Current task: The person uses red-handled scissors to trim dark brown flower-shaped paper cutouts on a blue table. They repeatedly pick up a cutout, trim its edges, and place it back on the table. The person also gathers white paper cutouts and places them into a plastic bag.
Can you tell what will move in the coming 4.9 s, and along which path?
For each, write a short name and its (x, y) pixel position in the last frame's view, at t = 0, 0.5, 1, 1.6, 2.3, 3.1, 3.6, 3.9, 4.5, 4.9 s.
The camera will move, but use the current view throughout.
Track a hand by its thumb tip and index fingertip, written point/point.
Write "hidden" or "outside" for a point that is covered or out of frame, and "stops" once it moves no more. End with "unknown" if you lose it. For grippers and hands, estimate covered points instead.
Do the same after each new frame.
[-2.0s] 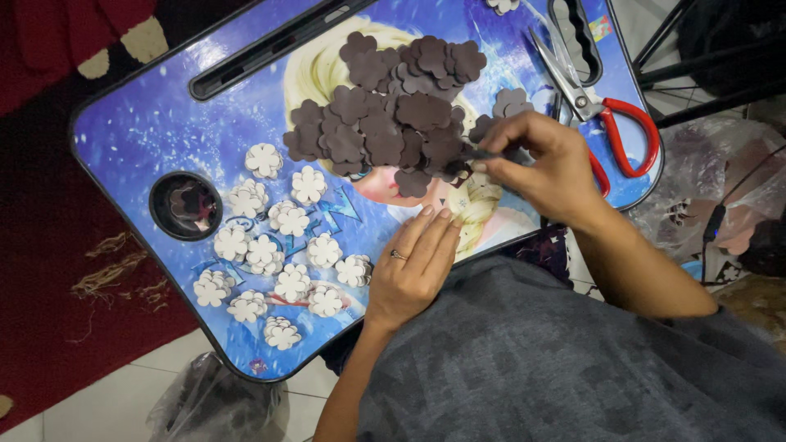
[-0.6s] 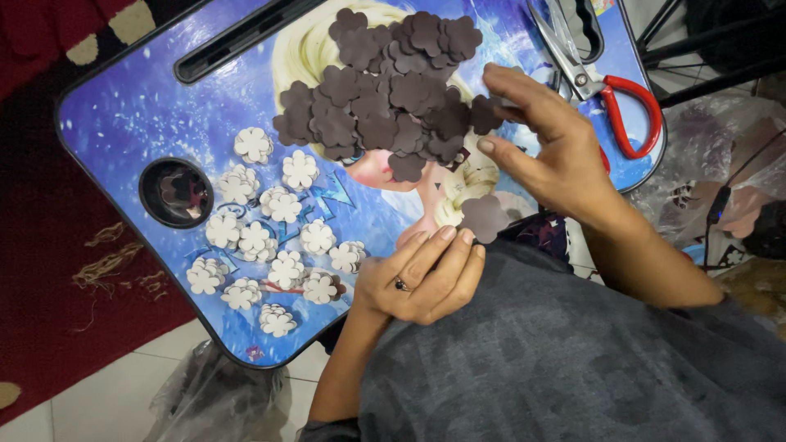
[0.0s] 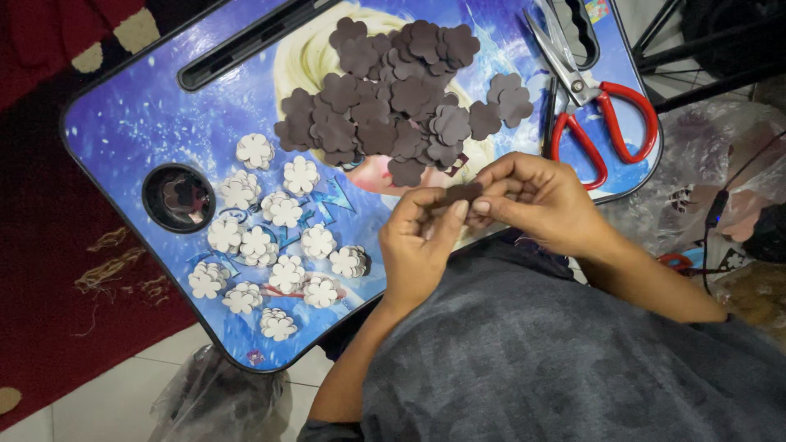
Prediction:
red-handled scissors: (581, 92) (581, 90) (581, 90) (581, 89) (581, 91) (527, 228) (546, 225) (546, 224) (546, 224) (543, 229)
dark brown flower cutout: (463, 194) (448, 188) (445, 185) (437, 187) (441, 186) (468, 175) (504, 184) stops
left hand: (458, 204)/(446, 190) (446, 200)/(435, 184) (453, 204)/(436, 179) (426, 193)/(431, 184) (436, 191)/(432, 179) (467, 194)/(449, 160) (501, 201)/(489, 165) stops
right hand: (489, 200)/(481, 183) (559, 171)/(592, 128) (582, 156)/(594, 130) (601, 141)/(633, 121) (593, 153)/(625, 125) (547, 280)/(498, 232) (562, 287)/(517, 228) (567, 285)/(516, 237) (571, 288)/(514, 232) (557, 290)/(525, 245)

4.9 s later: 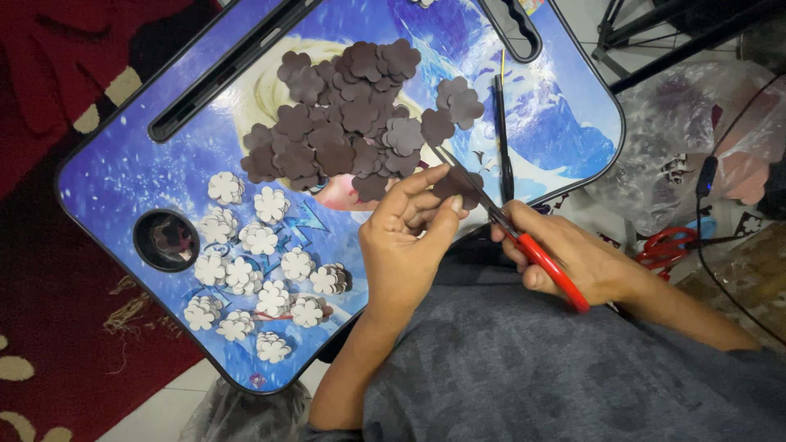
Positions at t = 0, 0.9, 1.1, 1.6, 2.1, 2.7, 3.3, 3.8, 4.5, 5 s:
red-handled scissors: (504, 223) (493, 213) (493, 210) (499, 211) (499, 213) (502, 207) (537, 175) (539, 155) (501, 222) (483, 219)
dark brown flower cutout: (459, 187) (464, 196) (466, 196) (476, 195) (473, 194) (463, 196) (467, 209) (460, 210) (433, 196) (422, 192)
left hand: (455, 203)/(444, 169) (465, 203)/(461, 192) (471, 206)/(465, 205) (482, 206)/(471, 217) (479, 204)/(471, 209) (468, 209)/(463, 187) (472, 216)/(465, 203) (458, 213)/(456, 200) (441, 205)/(422, 165) (429, 207)/(408, 181)
right hand: (525, 282)/(501, 239) (542, 268)/(471, 221) (540, 266)/(467, 225) (532, 270)/(477, 228) (527, 272)/(492, 233) (531, 263)/(497, 234) (511, 232)/(505, 203) (484, 220)/(496, 191) (516, 273)/(493, 236) (506, 277)/(489, 232)

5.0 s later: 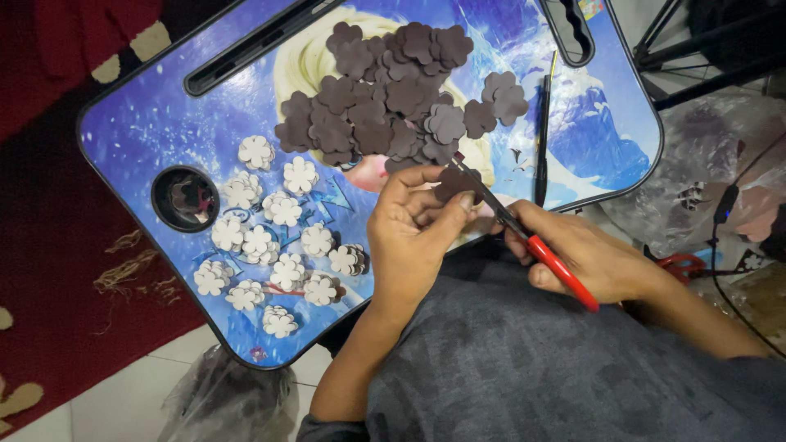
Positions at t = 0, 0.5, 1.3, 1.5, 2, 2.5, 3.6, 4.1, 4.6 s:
dark brown flower cutout: (458, 184) (458, 187) (461, 189) (461, 189) (462, 191) (469, 194) (484, 197) stops
left hand: (464, 201)/(446, 172) (463, 201)/(444, 174) (461, 202)/(443, 178) (461, 202)/(443, 177) (457, 199)/(442, 179) (461, 199)/(451, 181) (477, 206)/(474, 201) (489, 211)/(480, 215) (490, 210)/(483, 213)
right hand: (527, 280)/(512, 234) (519, 276)/(506, 238) (530, 280)/(523, 246) (531, 281)/(527, 247) (531, 283)/(525, 247) (531, 279)/(500, 238) (552, 270)/(495, 238) (542, 272)/(497, 236) (535, 272)/(501, 236)

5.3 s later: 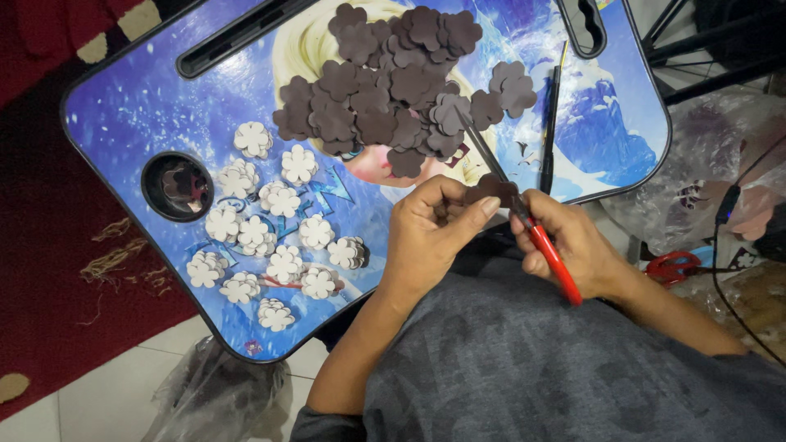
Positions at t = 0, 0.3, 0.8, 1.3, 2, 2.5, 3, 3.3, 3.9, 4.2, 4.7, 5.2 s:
red-handled scissors: (519, 209) (545, 170) (548, 152) (509, 210) (508, 214) (508, 216) (507, 216) (508, 219) (510, 219) (510, 220) (510, 223) (504, 223)
dark brown flower cutout: (491, 192) (484, 191) (477, 198) (460, 183) (464, 188) (458, 187) (458, 187) (459, 189) (462, 187) (463, 189) stops
left hand: (489, 202)/(475, 208) (484, 202)/(467, 206) (470, 197)/(462, 189) (456, 190)/(445, 170) (461, 196)/(452, 179) (454, 195)/(444, 173) (462, 197)/(447, 162) (462, 201)/(442, 172) (462, 201)/(443, 177) (460, 202)/(442, 178) (452, 198)/(441, 179) (455, 200)/(448, 184)
right hand: (524, 261)/(523, 233) (540, 221)/(526, 202) (492, 225)/(503, 192) (527, 262)/(489, 223) (533, 274)/(501, 236) (519, 280)/(519, 246) (530, 275)/(496, 232) (526, 281)/(500, 231) (532, 282)/(516, 239) (531, 283)/(524, 243) (528, 285)/(528, 246) (526, 283)/(498, 239)

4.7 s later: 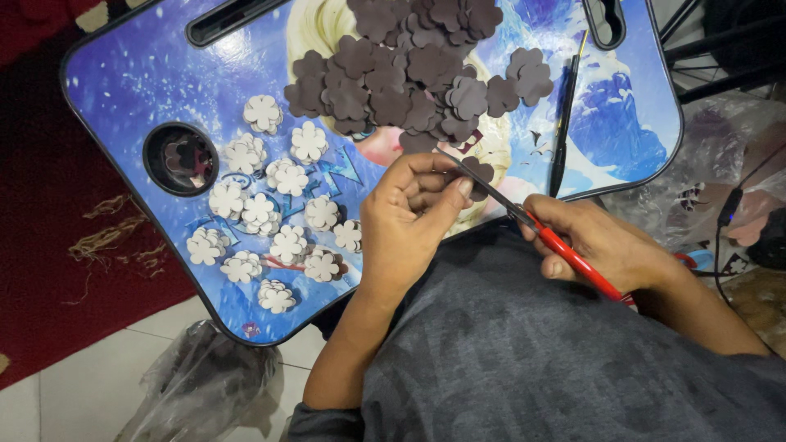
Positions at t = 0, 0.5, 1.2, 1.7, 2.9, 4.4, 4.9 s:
dark brown flower cutout: (473, 178) (478, 181) (487, 185) (492, 188) (500, 190) (506, 192) (501, 195)
left hand: (464, 184)/(453, 165) (467, 186)/(461, 170) (475, 191)/(465, 181) (482, 194)/(475, 182) (500, 200)/(487, 202) (500, 196)/(493, 183) (495, 196)/(486, 181)
right hand: (536, 275)/(535, 239) (536, 273)/(505, 230) (555, 262)/(513, 232) (540, 255)/(503, 234) (560, 260)/(493, 213) (552, 261)/(502, 204) (552, 264)/(511, 223)

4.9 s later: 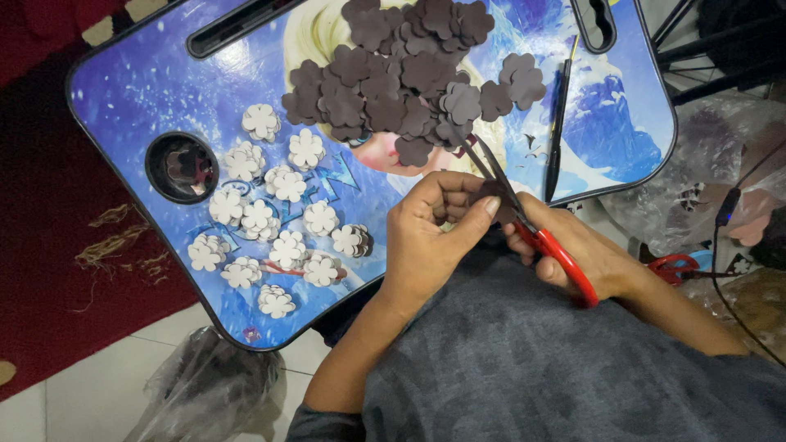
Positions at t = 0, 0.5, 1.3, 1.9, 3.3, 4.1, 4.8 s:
red-handled scissors: (516, 211) (514, 212) (540, 192) (532, 199) (506, 202) (508, 204) (514, 209)
dark brown flower cutout: (496, 201) (489, 206) (477, 208) (468, 201) (442, 166) (462, 177) (468, 187)
left hand: (490, 202)/(482, 187) (485, 206)/(479, 189) (470, 206)/(468, 192) (463, 203)/(461, 181) (436, 180)/(420, 168) (461, 191)/(440, 163) (468, 197)/(455, 169)
right hand: (546, 269)/(507, 229) (548, 271)/(521, 240) (559, 239)/(535, 230) (544, 240)/(518, 225) (535, 257)/(488, 224) (527, 260)/(492, 218) (526, 268)/(508, 226)

